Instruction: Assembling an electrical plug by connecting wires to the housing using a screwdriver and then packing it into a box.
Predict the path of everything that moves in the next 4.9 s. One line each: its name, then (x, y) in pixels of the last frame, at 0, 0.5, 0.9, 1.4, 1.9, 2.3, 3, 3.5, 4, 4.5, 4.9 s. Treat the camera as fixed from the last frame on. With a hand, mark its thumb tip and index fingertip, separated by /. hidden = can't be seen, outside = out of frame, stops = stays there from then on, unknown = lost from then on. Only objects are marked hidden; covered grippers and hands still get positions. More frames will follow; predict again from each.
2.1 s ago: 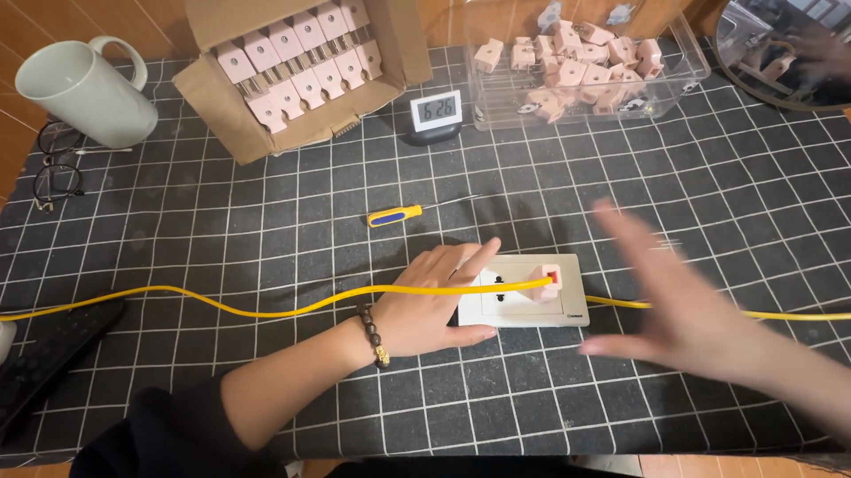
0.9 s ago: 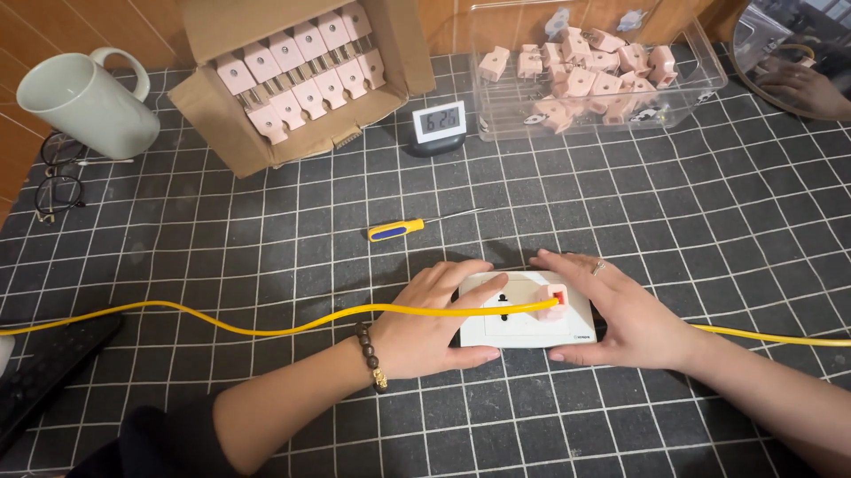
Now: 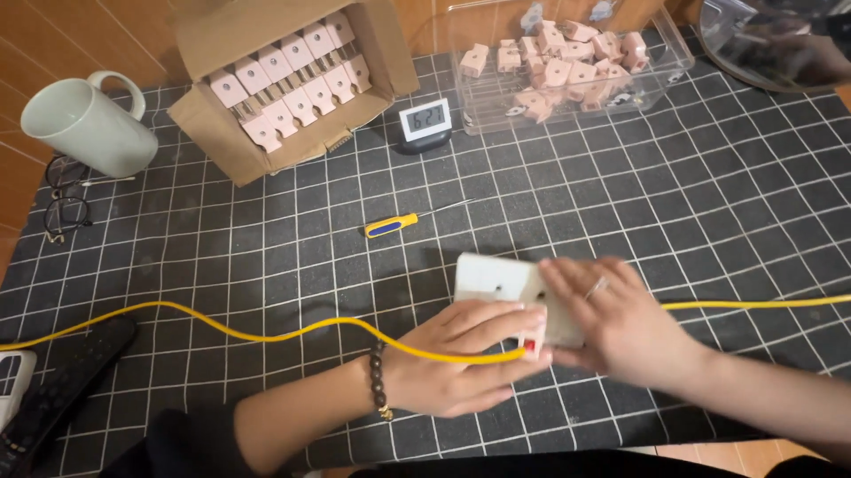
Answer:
white power socket: (512, 295) (687, 192) (694, 201) stops
yellow and blue screwdriver: (408, 220) (408, 220) (408, 220) (408, 220) (443, 248) (439, 257) (437, 253) stops
yellow cable with stripped end: (273, 339) (235, 280) (262, 325) (278, 295) (293, 286) (298, 284) (294, 287) (284, 291) stops
pink plug housing body: (532, 337) (475, 246) (507, 266) (523, 241) (518, 237) (519, 237) (520, 234) (516, 241) stops
left hand: (514, 393)/(544, 360) (485, 310)/(476, 236) (499, 364)/(517, 290) (393, 237)/(403, 204) (429, 255)/(445, 232) (430, 262)/(454, 256) (431, 259)/(446, 236) (425, 255)/(439, 238) (432, 264)/(439, 243) (428, 260)/(445, 238) (426, 257)/(437, 225)
right hand: (545, 348)/(549, 265) (657, 230)/(698, 169) (514, 242)/(493, 263) (541, 217)/(520, 217) (529, 232)/(502, 206) (530, 237)/(505, 205) (526, 243)/(518, 207) (526, 247)/(519, 214) stops

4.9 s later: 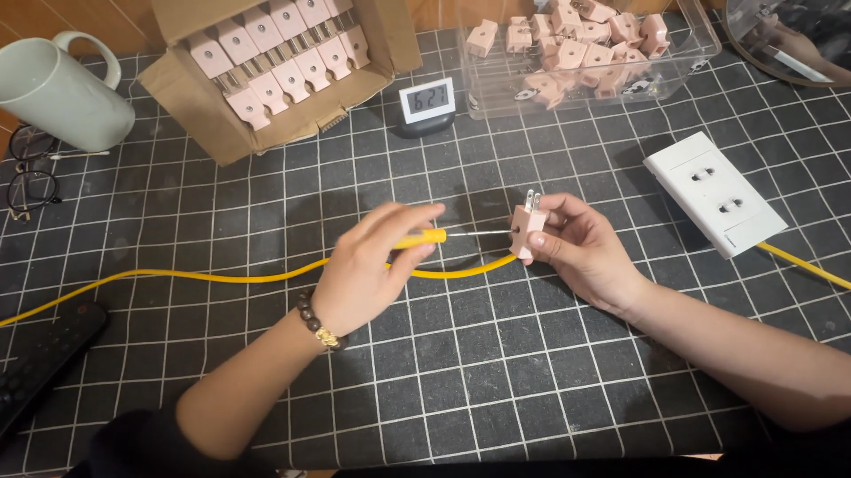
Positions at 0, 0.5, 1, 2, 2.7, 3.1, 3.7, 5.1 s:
yellow and blue screwdriver: (433, 236) (434, 244) (433, 243) (445, 253) (437, 311) (435, 306) (435, 305) (447, 309)
pink plug housing body: (527, 231) (526, 229) (526, 230) (534, 242) (543, 230) (600, 179) (544, 218) (572, 185)
pink plug cover half: hidden hidden hidden (532, 220) (520, 200) (555, 153) stops
left hand: (428, 244)/(440, 208) (426, 240)/(437, 229) (437, 251)/(445, 227) (438, 252)/(443, 245) (455, 283)/(454, 274) (459, 280)/(461, 270) (456, 277)/(458, 268) (466, 292)/(472, 262)
right hand: (531, 237)/(528, 207) (525, 236)/(523, 205) (526, 237)/(525, 206) (537, 214)/(528, 215) (563, 195)/(513, 202) (570, 179)/(571, 168) (515, 240)/(507, 189) (539, 221)/(530, 213)

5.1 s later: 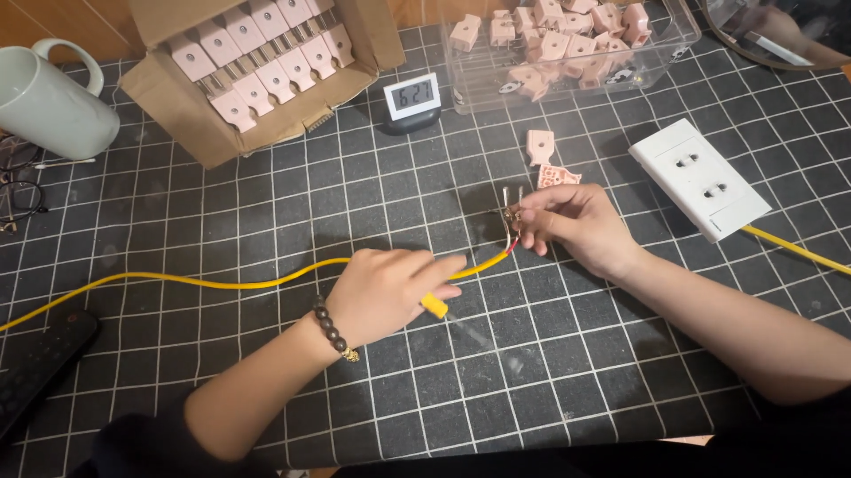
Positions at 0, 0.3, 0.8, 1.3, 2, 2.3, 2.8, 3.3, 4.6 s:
yellow and blue screwdriver: (436, 307) (437, 267) (444, 270) (430, 247) stops
metal plug prong: (517, 208) (528, 208) (529, 213) (521, 231) stops
left hand: (454, 289)/(459, 259) (438, 263)/(438, 235) (435, 276)/(446, 263) (426, 252)/(436, 237) (423, 250)/(441, 240) (423, 253)/(440, 243) (424, 255)/(442, 247) (424, 253)/(441, 242) (422, 247)/(434, 233)

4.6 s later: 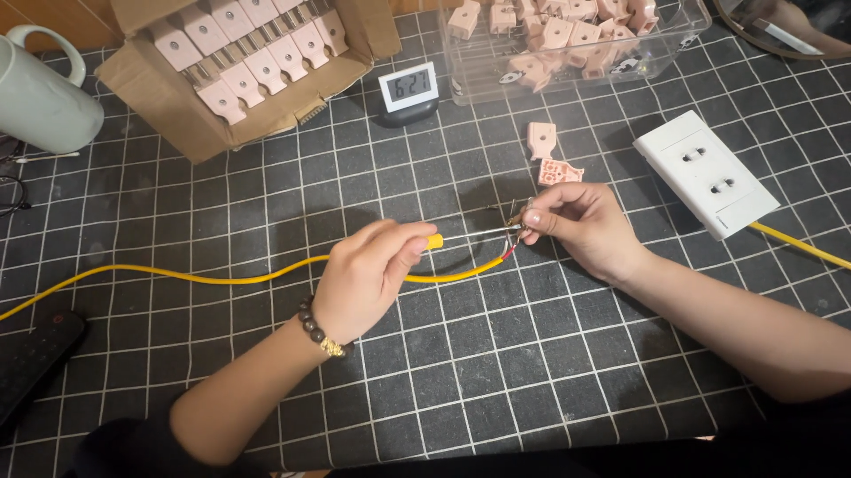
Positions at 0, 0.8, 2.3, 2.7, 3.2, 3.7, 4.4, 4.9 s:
yellow and blue screwdriver: (433, 242) (445, 258) (417, 290) (426, 313) (400, 275) (415, 221) (429, 234) (431, 236)
metal plug prong: (523, 224) (518, 233) (541, 192) (497, 201) stops
metal plug prong: (513, 216) (514, 223) (498, 191) (518, 213) (526, 207) (526, 213) (523, 222) (520, 220)
left hand: (421, 242)/(434, 229) (433, 249)/(445, 233) (445, 262)/(456, 248) (455, 283)/(462, 271) (427, 249)/(431, 213) (414, 235)/(419, 211) (417, 240)/(442, 222) (430, 245)/(443, 221)
right hand: (528, 215)/(525, 213) (520, 225)/(519, 220) (541, 185)/(539, 183) (531, 207)/(517, 193) (536, 195)/(527, 194) (532, 206)/(522, 200) (530, 214)/(521, 210) (524, 213)/(517, 209)

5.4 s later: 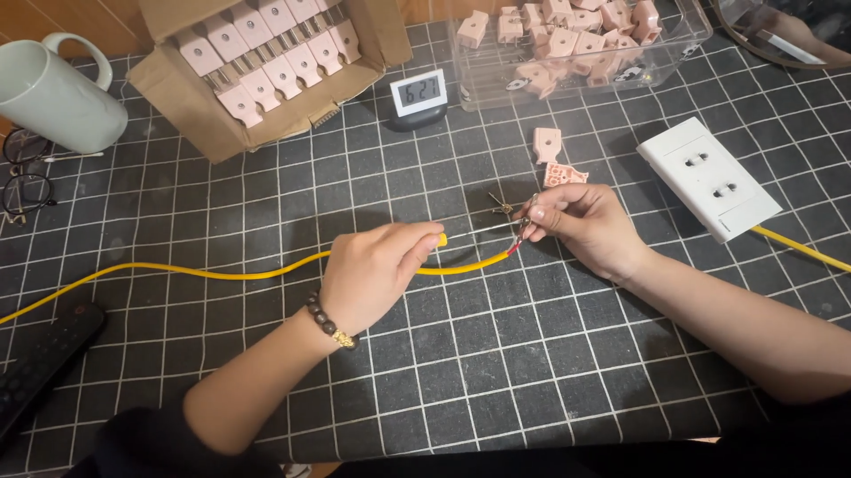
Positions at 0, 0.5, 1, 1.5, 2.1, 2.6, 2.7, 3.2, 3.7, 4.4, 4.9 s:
yellow and blue screwdriver: (437, 240) (445, 278) (445, 272) (418, 236) (468, 349) (456, 322) (455, 322) (441, 334) (453, 339) (426, 239) (440, 228)
yellow cable with stripped end: (269, 274) (271, 273) (274, 268) (258, 256) (254, 234) stops
pink plug housing body: (564, 175) (564, 175) (564, 175) (564, 175) (564, 175) (557, 176) (556, 175) (517, 267) (511, 291) (533, 241) (552, 209)
metal plug prong: (527, 219) (531, 212) (530, 211) (515, 232) (494, 320) (483, 290) (484, 290) (493, 282) (499, 292) (509, 233) (537, 198)
left hand: (433, 241)/(441, 229) (436, 278)/(443, 259) (436, 263)/(445, 254) (416, 227)/(418, 217) (475, 307)/(498, 306) (462, 282)/(476, 286) (460, 283)/(473, 288) (465, 286)/(483, 282) (467, 288)/(488, 291) (451, 252)/(442, 205) (434, 241)/(445, 216)
right hand: (531, 211)/(526, 207) (538, 202)/(528, 199) (540, 198)/(533, 204) (516, 228)/(512, 227) (493, 320)/(482, 308) (557, 186)/(571, 160) (555, 187)/(571, 165) (502, 283)/(485, 273) (488, 316)/(499, 329) (516, 255)/(510, 250) (534, 213)/(531, 209)

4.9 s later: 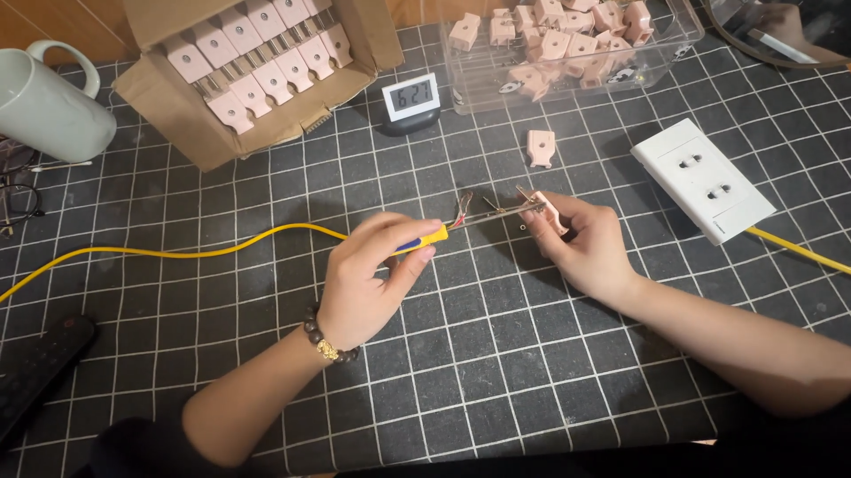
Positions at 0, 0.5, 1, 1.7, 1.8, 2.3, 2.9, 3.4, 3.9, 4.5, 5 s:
yellow and blue screwdriver: (435, 235) (442, 254) (445, 253) (447, 252) (446, 253) (452, 256) (453, 259) (454, 261) (436, 238) (419, 258) (425, 299)
pink plug housing body: (548, 212) (546, 211) (540, 218) (537, 220) (538, 220) (535, 222) (534, 222) (533, 224) (555, 191) (538, 219) (512, 257)
metal plug prong: (496, 207) (496, 207) (496, 207) (496, 207) (496, 207) (496, 207) (496, 207) (496, 207) (496, 207) (495, 214) (475, 280)
metal plug prong: (532, 200) (528, 199) (520, 207) (519, 208) (518, 209) (516, 211) (513, 213) (512, 213) (555, 172) (537, 197) (508, 235)
left hand: (429, 247)/(439, 223) (435, 262)/(448, 245) (440, 263)/(452, 246) (445, 263)/(455, 240) (445, 262)/(451, 242) (452, 272)/(466, 257) (451, 276)/(464, 247) (448, 272)/(460, 246) (434, 249)/(444, 223) (436, 253)/(445, 226) (454, 274)/(469, 267)
right hand: (529, 216)/(527, 212) (530, 215)/(528, 207) (523, 221)/(519, 206) (521, 226)/(519, 210) (521, 226)/(518, 211) (517, 229)/(516, 212) (519, 227)/(515, 216) (518, 227)/(516, 221) (555, 177)/(527, 196) (538, 208)/(503, 232) (508, 252)/(491, 282)

